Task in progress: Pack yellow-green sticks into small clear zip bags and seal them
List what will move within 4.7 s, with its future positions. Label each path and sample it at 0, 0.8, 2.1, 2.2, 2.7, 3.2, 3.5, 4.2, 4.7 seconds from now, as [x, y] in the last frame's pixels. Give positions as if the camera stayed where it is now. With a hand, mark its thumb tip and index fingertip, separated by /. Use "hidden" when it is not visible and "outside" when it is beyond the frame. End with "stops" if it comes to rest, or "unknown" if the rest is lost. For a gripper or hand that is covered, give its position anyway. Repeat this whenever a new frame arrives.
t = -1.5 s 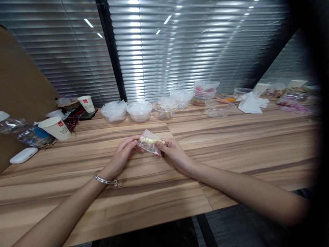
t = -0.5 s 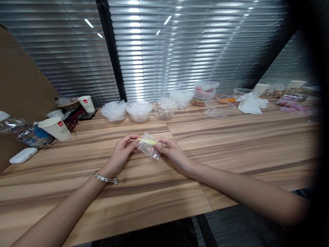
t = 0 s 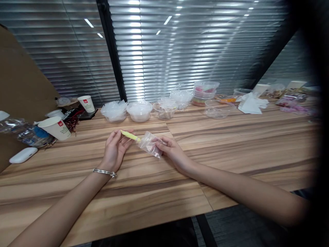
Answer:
yellow-green stick: [131, 136] [127, 138] [133, 137] [134, 136] [142, 142] [144, 140] [147, 141] [147, 143] [150, 145]
left hand: [123, 132]/[125, 133] [129, 137]/[130, 129] [134, 138]/[131, 132] [134, 137]/[131, 133] [139, 140]/[137, 140] [134, 137]/[137, 134] [137, 139]/[137, 140] [138, 140]/[140, 141] [140, 142]/[142, 144]

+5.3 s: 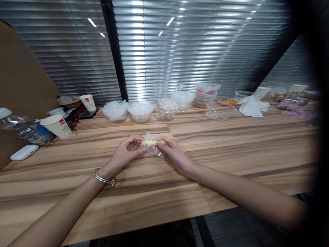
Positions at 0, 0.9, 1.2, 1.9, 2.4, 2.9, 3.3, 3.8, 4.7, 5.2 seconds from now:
small clear zip bag: [153, 145] [152, 145] [152, 146] [151, 146] [149, 140] [148, 140] [148, 140] [148, 141] [153, 146] [153, 144]
left hand: [146, 149]/[145, 142] [144, 147]/[146, 144] [144, 147]/[146, 146] [145, 146]/[148, 142] [143, 142]/[142, 141] [141, 142]/[141, 139] [141, 141]/[140, 138] [141, 141]/[140, 139] [143, 149]/[149, 145] [145, 149]/[148, 141]
right hand: [159, 142]/[155, 141] [158, 143]/[153, 142] [158, 144]/[153, 141] [158, 143]/[154, 142] [160, 142]/[159, 139] [160, 143]/[161, 143] [160, 142]/[159, 142] [160, 142]/[160, 142] [162, 140]/[165, 141] [157, 145]/[160, 139]

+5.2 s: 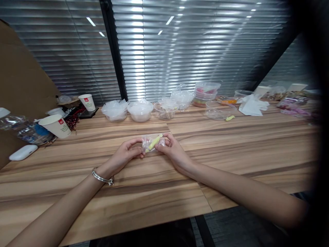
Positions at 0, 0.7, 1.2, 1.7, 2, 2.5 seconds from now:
left hand: [144, 149]/[148, 141] [148, 154]/[150, 141] [144, 146]/[150, 143] [147, 149]/[150, 142] [144, 144]/[147, 141] [143, 144]/[144, 151]

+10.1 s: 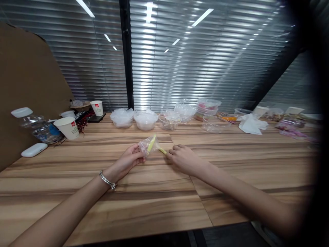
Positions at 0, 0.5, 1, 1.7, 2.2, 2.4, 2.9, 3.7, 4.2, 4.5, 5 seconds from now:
small clear zip bag: [149, 145] [143, 143] [140, 143] [142, 142] [141, 145] [141, 145] [143, 145] [151, 147] stops
yellow-green stick: [152, 143] [145, 141] [139, 139] [139, 140] [138, 143] [138, 143] [140, 145] [147, 146] [147, 147] [148, 148] [150, 147]
left hand: [149, 154]/[149, 145] [143, 148]/[136, 135] [146, 149]/[140, 146] [145, 149]/[136, 133] [143, 146]/[134, 139] [143, 145]/[134, 139] [145, 147]/[137, 140] [148, 149]/[152, 144] [148, 149]/[152, 145] [150, 151]/[155, 154] [148, 149]/[153, 152]
right hand: [174, 160]/[170, 159] [164, 155]/[168, 154] [166, 155]/[165, 154] [164, 155]/[163, 154] [166, 154]/[166, 154] [165, 153]/[166, 153] [167, 152]/[166, 151] [169, 151]/[164, 146] [167, 152]/[165, 155] [167, 152]/[165, 157] [167, 150]/[166, 159]

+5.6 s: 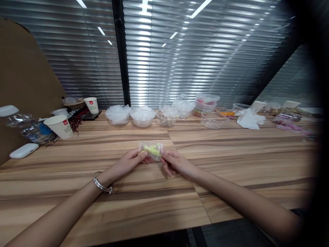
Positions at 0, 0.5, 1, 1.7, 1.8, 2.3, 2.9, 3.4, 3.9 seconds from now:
left hand: [148, 152]/[153, 157] [145, 149]/[151, 148] [148, 158]/[150, 156] [149, 157]/[154, 156] [150, 158]/[154, 156] [147, 150]/[149, 155] [148, 153]/[150, 149] [150, 157]/[150, 149] [151, 160]/[150, 155]
right hand: [161, 152]/[163, 164] [162, 154]/[162, 164] [160, 160]/[157, 162] [161, 162]/[159, 165] [162, 162]/[160, 164] [162, 156]/[159, 159] [160, 158]/[158, 162] [159, 159]/[155, 160] [157, 165]/[155, 165]

